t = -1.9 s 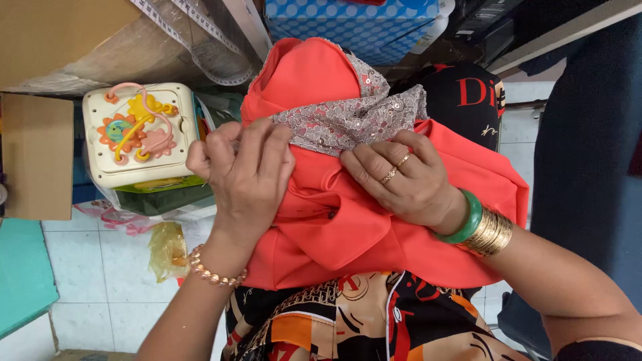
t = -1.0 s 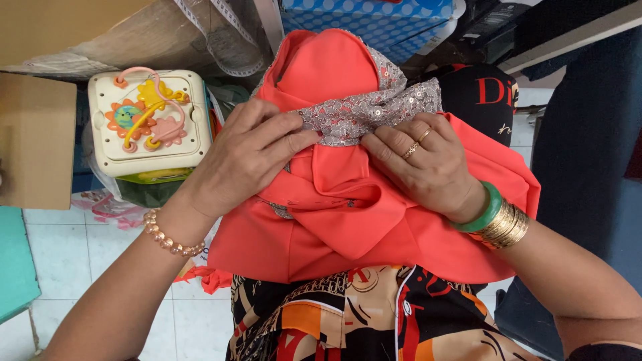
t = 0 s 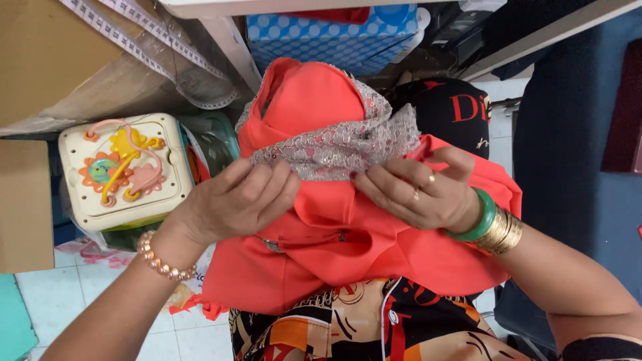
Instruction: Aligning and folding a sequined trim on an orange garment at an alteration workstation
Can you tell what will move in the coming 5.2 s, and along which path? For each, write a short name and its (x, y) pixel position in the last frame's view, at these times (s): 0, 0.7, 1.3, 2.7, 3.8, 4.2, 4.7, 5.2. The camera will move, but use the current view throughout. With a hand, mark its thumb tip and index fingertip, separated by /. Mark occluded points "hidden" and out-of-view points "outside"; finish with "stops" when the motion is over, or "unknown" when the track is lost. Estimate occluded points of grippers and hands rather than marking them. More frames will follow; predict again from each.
orange garment with silver sequined trim: (339, 201) (335, 192) (338, 197) (351, 177) (343, 173) (341, 171) (346, 168) (345, 167)
left hand: (284, 181)/(291, 175) (285, 176)/(288, 178) (288, 163)/(299, 163) (257, 162)/(256, 162) (245, 138)/(250, 138) (285, 136)/(279, 118) (328, 158)/(318, 126) (315, 140)/(328, 116)
right hand: (389, 170)/(363, 175) (376, 183)/(404, 190) (357, 162)/(321, 152) (382, 117)/(337, 132) (378, 124)/(347, 115) (372, 117)/(355, 112) (400, 105)/(376, 98) (394, 123)/(369, 118)

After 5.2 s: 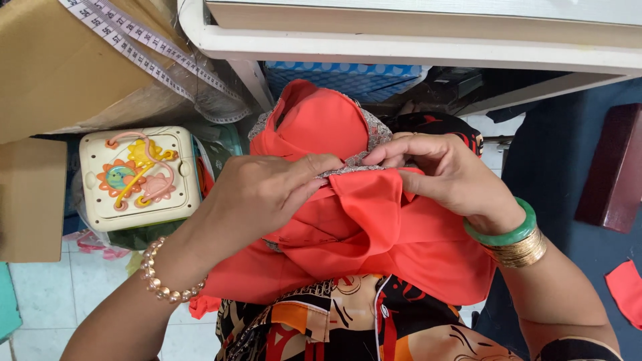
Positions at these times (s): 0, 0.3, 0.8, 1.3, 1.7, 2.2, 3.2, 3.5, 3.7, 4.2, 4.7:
orange garment with silver sequined trim: (343, 206) (344, 204) (345, 202) (346, 200) (345, 201) (343, 198) (355, 212) (352, 209) (352, 208) (350, 206) (355, 196)
left hand: (320, 180)/(333, 162) (321, 180)/(331, 168) (311, 169)/(319, 159) (310, 169)/(319, 165) (315, 175)/(326, 175) (293, 205)/(361, 224) (408, 139)/(419, 142) (354, 150)/(382, 150) (330, 205)/(348, 179) (328, 190)/(329, 179) (327, 174)/(333, 165)
right hand: (389, 171)/(368, 163) (388, 168)/(368, 160) (363, 173)/(360, 155) (351, 171)/(347, 154) (345, 174)/(339, 161) (347, 167)/(340, 156) (342, 173)/(352, 185) (348, 178)/(372, 187) (356, 181)/(379, 195) (352, 188)/(342, 177) (364, 180)/(352, 178)

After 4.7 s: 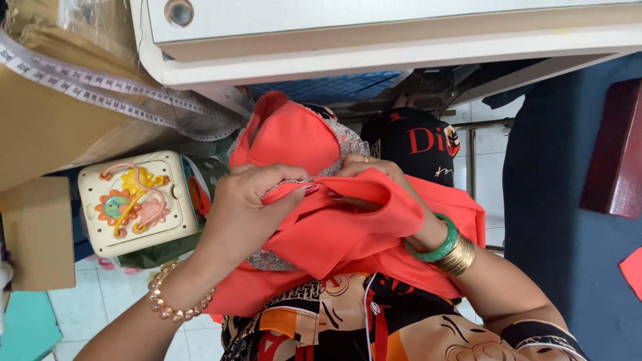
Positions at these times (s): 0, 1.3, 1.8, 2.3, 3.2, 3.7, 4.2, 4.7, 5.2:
orange garment with silver sequined trim: (333, 209) (326, 203) (315, 208) (319, 219) (308, 222) (307, 226) (298, 221) (300, 222) (294, 217)
left hand: (303, 189)/(308, 179) (292, 170)/(290, 150) (265, 176)/(252, 164) (265, 224)/(270, 215) (273, 196)/(286, 192) (270, 209)/(285, 205) (264, 204)/(284, 198) (257, 205)/(293, 201) (260, 210)/(261, 199)
right hand: (340, 192)/(330, 191) (358, 144)/(349, 139) (325, 207)/(324, 196) (343, 183)/(330, 160) (305, 203)/(305, 194) (299, 199)/(305, 194) (309, 200)/(306, 201) (302, 202)/(304, 190) (290, 179)/(288, 172)

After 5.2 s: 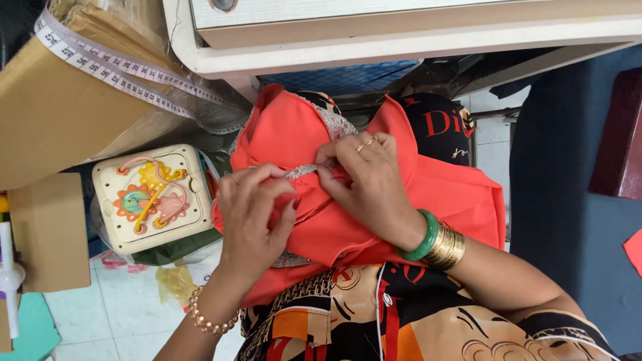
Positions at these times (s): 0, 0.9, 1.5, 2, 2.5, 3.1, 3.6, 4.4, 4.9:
orange garment with silver sequined trim: (326, 206) (327, 205) (326, 204) (342, 209) (348, 226) (332, 226) (331, 221) (321, 220) (318, 220)
left hand: (293, 200)/(293, 189) (294, 209)/(292, 198) (296, 187)/(302, 174) (300, 188)/(304, 175) (297, 203)/(301, 189) (286, 187)/(288, 178) (279, 189)/(284, 183) (283, 190)/(285, 178) (283, 185)/(286, 174)
right hand: (320, 169)/(319, 161) (315, 164)/(319, 164) (314, 156)/(323, 153) (335, 187)/(334, 168) (345, 210)/(349, 191) (324, 195)/(328, 184) (333, 188)/(323, 187) (314, 189)/(312, 179) (316, 184)/(312, 184)

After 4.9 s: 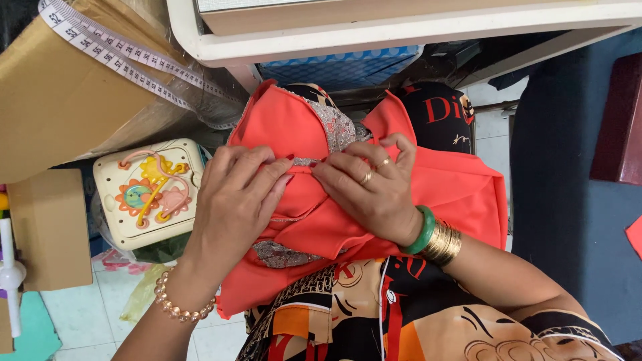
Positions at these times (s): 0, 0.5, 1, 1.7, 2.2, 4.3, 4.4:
orange garment with silver sequined trim: (323, 206) (324, 203) (328, 202) (332, 203) (347, 201) (344, 210) (346, 228)
left hand: (287, 172)/(290, 161) (279, 173)/(285, 163) (283, 175)/(288, 164) (286, 174)/(290, 168) (282, 181)/(287, 173) (291, 161)/(295, 157) (292, 162)/(298, 148)
right hand: (320, 169)/(316, 169) (320, 175)/(316, 171) (323, 174)/(319, 173) (321, 172)/(320, 165) outside unknown

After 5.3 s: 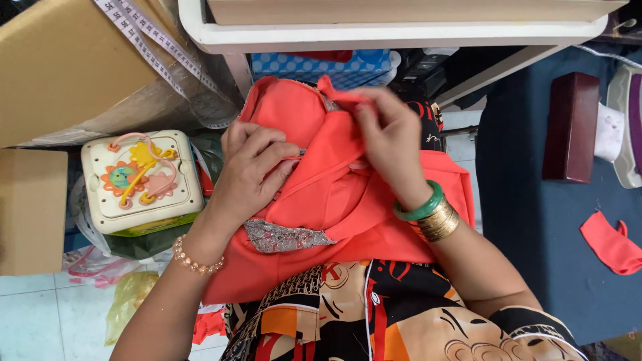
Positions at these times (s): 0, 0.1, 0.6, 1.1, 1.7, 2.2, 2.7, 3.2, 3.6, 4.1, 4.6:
orange garment with silver sequined trim: (331, 199) (329, 196) (323, 193) (319, 192) (322, 183) (318, 184) (323, 191) (322, 186) (322, 174) (325, 173) (323, 186)
left hand: (295, 156)/(296, 152) (293, 158)/(297, 150) (299, 156)/(303, 151) (303, 158)/(303, 150) (306, 153)/(300, 155) (306, 156)/(302, 154) (313, 161)/(307, 157) (308, 160)/(303, 157) (300, 152)/(296, 149) (298, 153)/(298, 149) (303, 161)/(300, 157)
right hand: (361, 101)/(341, 95) (393, 90)/(380, 79) (393, 209)/(398, 208) (318, 153)/(314, 148) (319, 109)/(320, 118) (402, 47)/(398, 53) (365, 103)/(370, 95) (361, 100)/(320, 105) (347, 110)/(290, 105) (459, 2)/(395, 3) (478, 112)/(460, 83)

